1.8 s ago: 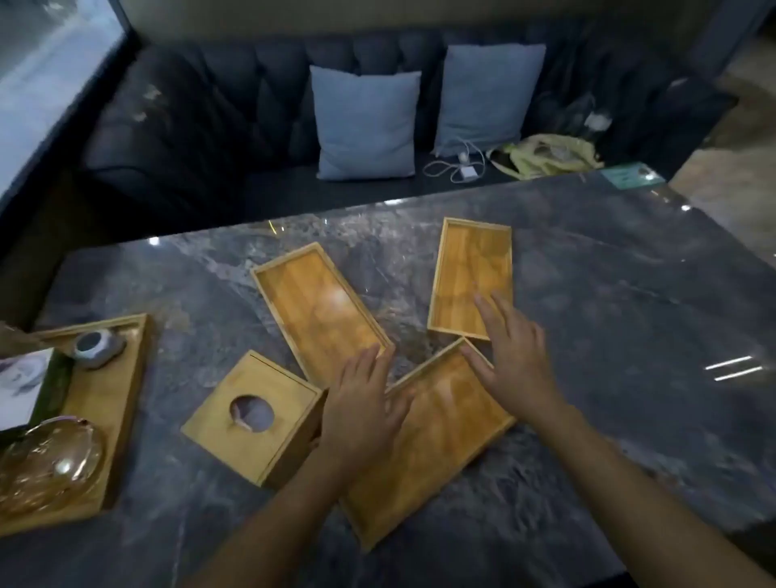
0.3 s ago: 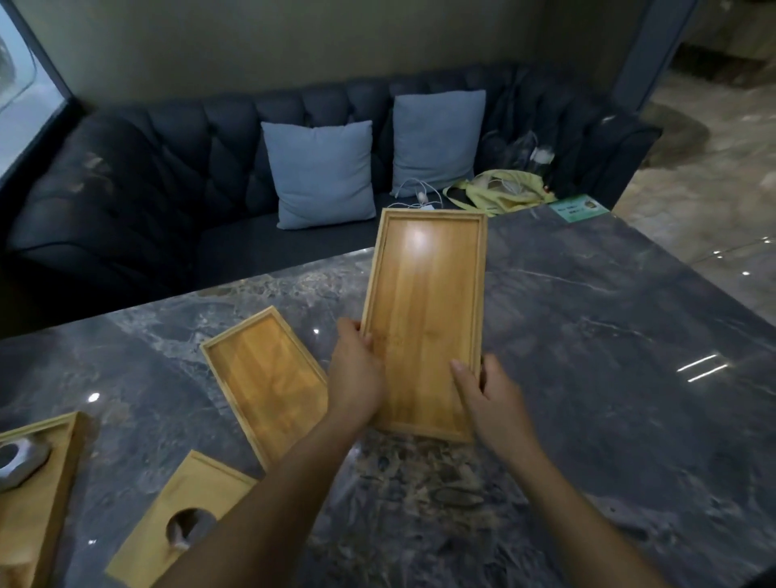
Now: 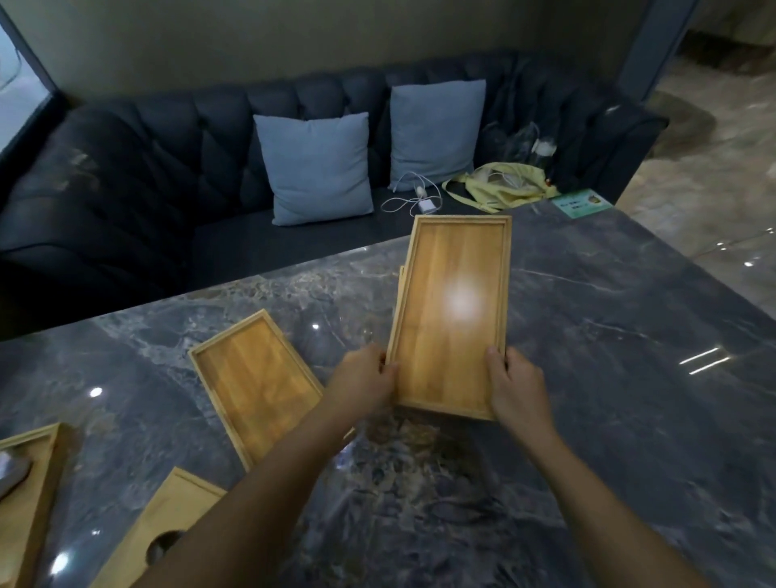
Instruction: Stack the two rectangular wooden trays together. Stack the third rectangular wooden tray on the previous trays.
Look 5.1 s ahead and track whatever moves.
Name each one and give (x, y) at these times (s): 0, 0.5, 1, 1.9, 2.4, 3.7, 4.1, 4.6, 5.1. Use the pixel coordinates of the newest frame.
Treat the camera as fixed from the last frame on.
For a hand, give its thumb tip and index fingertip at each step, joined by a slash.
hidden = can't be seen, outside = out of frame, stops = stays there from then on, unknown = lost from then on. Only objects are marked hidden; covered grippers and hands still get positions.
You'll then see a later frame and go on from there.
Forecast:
rectangular wooden tray: (452, 313) (434, 308) (440, 324) (438, 324) (430, 320) (430, 320) (430, 320) hidden hidden
rectangular wooden tray: (264, 390) (264, 390) (264, 390) (264, 390) (264, 390) (322, 294) (427, 284) (438, 322) (437, 320)
left hand: (396, 354)/(390, 364) (391, 343)/(388, 357) (398, 364)/(390, 368) (399, 390)/(400, 385) (361, 369)/(356, 350) (283, 327)/(281, 311) (386, 295)/(393, 300) (400, 329)/(401, 336) (419, 374)/(404, 345)
right hand: (491, 345)/(496, 377) (470, 323)/(474, 350) (473, 347)/(485, 354) (473, 412)/(480, 405) (442, 358)/(451, 330) (368, 285)/(364, 299) (475, 284)/(469, 304) (480, 329)/(478, 344) (467, 353)/(480, 329)

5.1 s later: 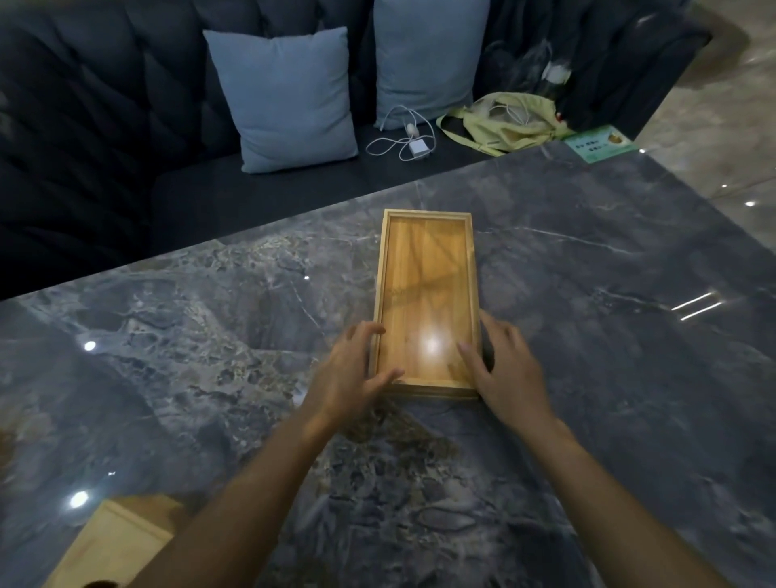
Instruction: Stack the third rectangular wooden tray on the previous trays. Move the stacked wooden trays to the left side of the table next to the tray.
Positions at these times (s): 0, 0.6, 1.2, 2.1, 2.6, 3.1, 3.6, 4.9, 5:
rectangular wooden tray: (426, 299) (428, 299) (428, 301) (426, 301) (425, 301) (414, 299) (234, 313) (59, 498) (51, 521)
left hand: (404, 365)/(385, 329) (372, 379)/(382, 371) (375, 380)/(383, 369) (378, 389)/(364, 337) (385, 312)/(370, 301) (374, 314)/(364, 292) (200, 341)/(207, 311) (31, 557)/(23, 517) (23, 584)/(19, 539)
right hand: (460, 340)/(477, 309) (468, 397)/(473, 383) (471, 405)/(476, 387) (472, 377)/(491, 339) (466, 305)/(464, 296) (456, 305)/(453, 289) (282, 298)/(280, 291) (131, 479)/(139, 443) (116, 505)/(145, 457)

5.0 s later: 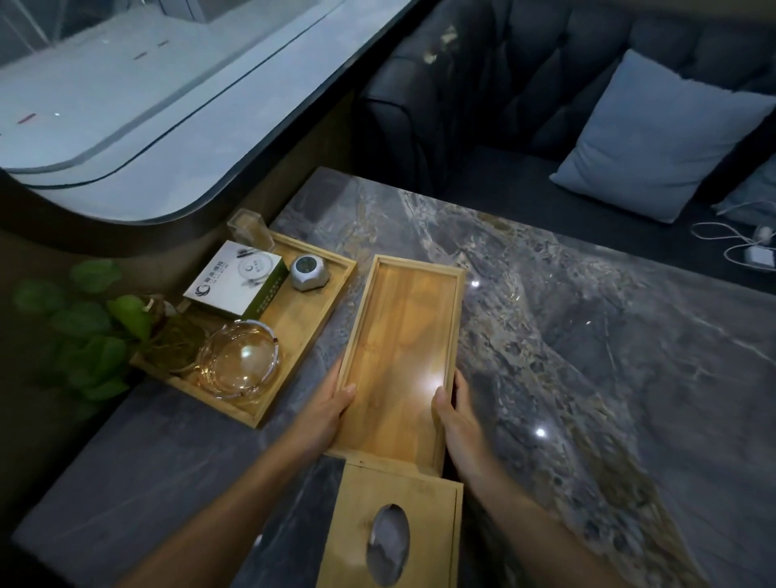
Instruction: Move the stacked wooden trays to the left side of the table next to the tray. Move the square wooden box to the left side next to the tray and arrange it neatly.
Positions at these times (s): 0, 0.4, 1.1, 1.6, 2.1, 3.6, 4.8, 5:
rectangular wooden tray: (400, 360) (377, 371) (348, 358) (346, 358) (347, 359) (340, 369) stops
square wooden tissue box: (390, 538) (390, 538) (390, 538) (390, 538) (390, 538) (308, 577) (180, 456) (179, 444)
left hand: (359, 382)/(358, 350) (323, 401)/(325, 385) (236, 409)/(273, 420) (237, 408)/(272, 420) (242, 408)/(278, 414) (254, 582)/(277, 549) (137, 508)/(110, 492) (142, 491)/(113, 478)
right hand: (432, 383)/(442, 361) (416, 395)/(417, 372) (383, 391)/(383, 374) (428, 285)/(425, 281) (437, 277)/(422, 286) (301, 549)/(340, 488) (201, 465)/(224, 464) (201, 447)/(232, 446)

